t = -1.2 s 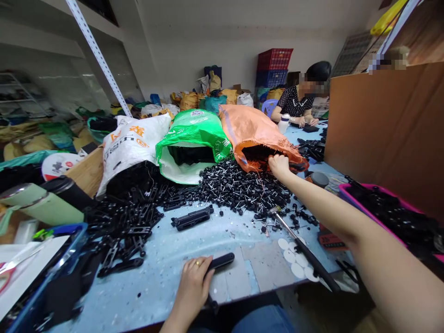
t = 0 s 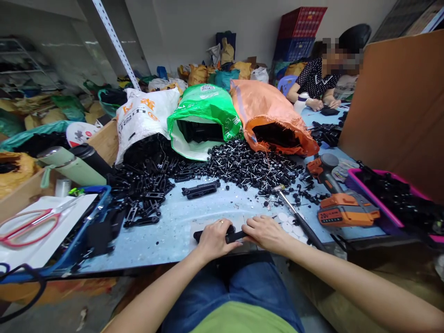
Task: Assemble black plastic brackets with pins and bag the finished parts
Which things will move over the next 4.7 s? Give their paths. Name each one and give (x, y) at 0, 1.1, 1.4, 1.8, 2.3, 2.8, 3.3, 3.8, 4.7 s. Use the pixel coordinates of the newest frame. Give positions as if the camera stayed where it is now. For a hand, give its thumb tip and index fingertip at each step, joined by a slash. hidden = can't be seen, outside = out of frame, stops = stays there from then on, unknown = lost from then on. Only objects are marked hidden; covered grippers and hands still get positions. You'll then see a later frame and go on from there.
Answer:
black plastic bracket body: (213, 234) (226, 223) (226, 223) (227, 223) (232, 223) (227, 234) (203, 192) stops
metal pin with black head: hidden (247, 192) (241, 216) (240, 223) hidden hidden hidden hidden hidden
left hand: (233, 247)/(224, 230) (195, 223)/(195, 222) (198, 222)/(198, 218) (199, 229)/(204, 222) (222, 232)/(221, 222) (206, 240)/(212, 214) (198, 193)/(198, 176) unknown
right hand: (235, 238)/(238, 233) (239, 196)/(237, 194) (236, 216)/(235, 217) (234, 223)/(232, 224) (242, 232)/(249, 225) (207, 204)/(201, 197) (203, 143)/(203, 140) (201, 139)/(203, 137) (221, 220)/(211, 222)

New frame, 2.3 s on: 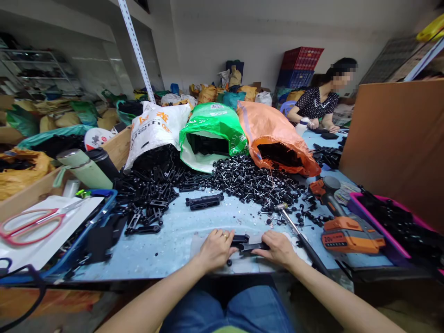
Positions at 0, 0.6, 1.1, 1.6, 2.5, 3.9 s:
black plastic bracket body: (234, 240) (230, 251) (207, 205) stops
black plastic bracket body: hidden hidden hidden hidden (231, 232) (233, 222)
left hand: (227, 249)/(225, 238) (213, 254)/(219, 229) (204, 206)/(206, 189) unknown
right hand: (247, 251)/(253, 243) (214, 217)/(208, 211) (211, 157)/(211, 155) (208, 153)/(210, 151) (226, 236)/(216, 238) (219, 231)/(215, 209)

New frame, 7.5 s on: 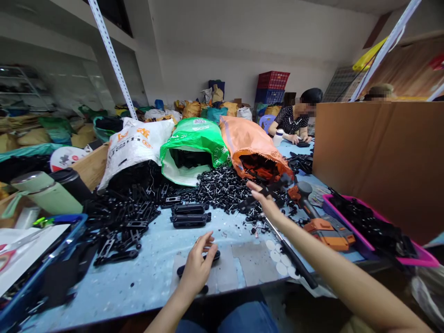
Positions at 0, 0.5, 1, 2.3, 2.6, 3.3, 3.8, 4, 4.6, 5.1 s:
black plastic bracket body: (199, 265) (200, 260) (198, 265) (213, 258) (213, 258) (209, 259) (212, 259) (212, 259) (213, 261) (209, 262)
black plastic link arm: (200, 286) hidden hidden (205, 276) (205, 276) (204, 275) (205, 279) hidden hidden hidden
flat black plastic bracket plate: (267, 194) (229, 261) (227, 267) (239, 267) (239, 267) (239, 267) (239, 267) (240, 264) (232, 262) hidden
metal pin with black head: hidden hidden hidden (212, 220) (215, 213) (191, 258) hidden hidden hidden hidden
metal pin with black head: hidden hidden hidden (243, 230) (233, 245) (223, 256) hidden hidden hidden hidden
left hand: (206, 245)/(205, 232) (210, 254)/(213, 263) (218, 280)/(210, 255) (197, 227)/(201, 224) (206, 223)/(210, 220) (179, 254)/(180, 260) (192, 266)/(194, 251) (220, 277)/(216, 252) (207, 269)/(200, 265) (193, 286)/(197, 248)
right hand: (245, 192)/(239, 183) (223, 280)/(218, 264) (222, 273)/(226, 266) (236, 234)/(234, 233) (227, 242)/(226, 242) (224, 262)/(216, 256) (224, 269)/(217, 252) (224, 271)/(221, 251) (226, 269)/(236, 259) (194, 233)/(190, 225)

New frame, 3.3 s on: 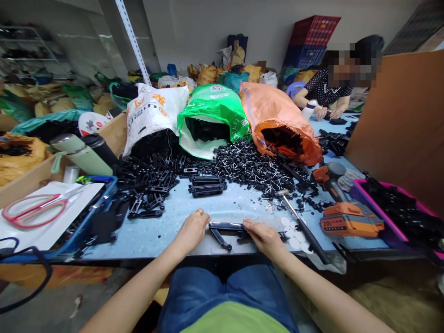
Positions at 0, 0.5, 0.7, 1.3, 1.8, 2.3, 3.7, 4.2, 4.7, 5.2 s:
black plastic bracket body: (227, 227) (229, 227) (229, 227) (230, 229) (232, 231) (203, 195) (206, 199) stops
left hand: (199, 219)/(199, 224) (210, 230)/(213, 218) (236, 243)/(233, 221) (225, 235)/(217, 230) (216, 248)/(218, 216) (202, 194)/(198, 180) (206, 216)/(209, 203) (206, 216)/(206, 201) unknown
right hand: (241, 231)/(234, 225) (241, 237)/(235, 222) (240, 239)/(238, 221) (243, 237)/(252, 230) (214, 202)/(210, 194) (207, 142)/(208, 139) (219, 206)/(213, 198) (215, 217)/(211, 200) (215, 209)/(210, 199) (213, 223)/(213, 201)

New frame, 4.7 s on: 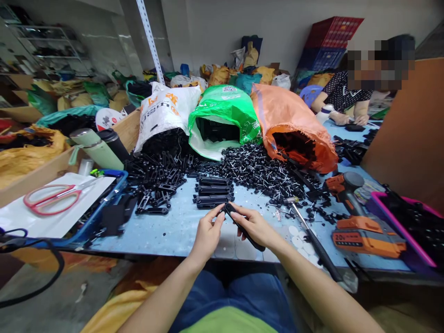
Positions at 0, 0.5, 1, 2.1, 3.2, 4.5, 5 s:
black plastic bracket body: (244, 228) (233, 226) (228, 226) (219, 231) (220, 235) (235, 232) (237, 233)
flat black plastic bracket plate: hidden hidden hidden (280, 230) (280, 240) (280, 253) (280, 253)
metal pin with black head: hidden hidden hidden hidden hidden (275, 200) (260, 230)
right hand: (224, 214)/(218, 203) (221, 229)/(223, 206) (219, 229)/(218, 210) (260, 228)/(261, 219) (255, 245)/(259, 240) (268, 204)/(265, 201) (253, 229)/(252, 227)

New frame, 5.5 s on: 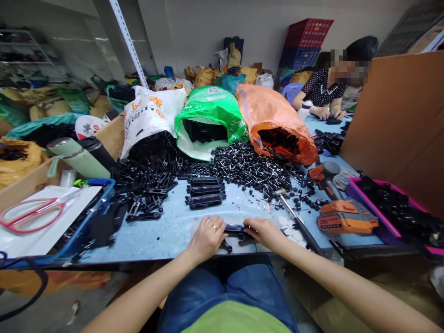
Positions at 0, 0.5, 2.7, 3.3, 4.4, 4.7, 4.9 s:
black plastic bracket body: (232, 228) (238, 272) (198, 209) stops
black plastic bracket body: hidden hidden (210, 133) (238, 195) (230, 219) (234, 225) (236, 230)
flat black plastic bracket plate: (251, 239) (257, 252) hidden hidden hidden hidden hidden
left hand: (216, 233)/(218, 223) (219, 249)/(225, 259) (159, 226)/(165, 221) (162, 194)/(165, 187) (211, 216)/(212, 203) (211, 221)/(209, 207) (220, 227)/(234, 221)
right hand: (239, 232)/(237, 229) (252, 251)/(246, 255) (208, 138)/(211, 136) (224, 193)/(224, 193) (225, 225)/(220, 206) (226, 218)/(220, 206) (258, 167)/(260, 162)

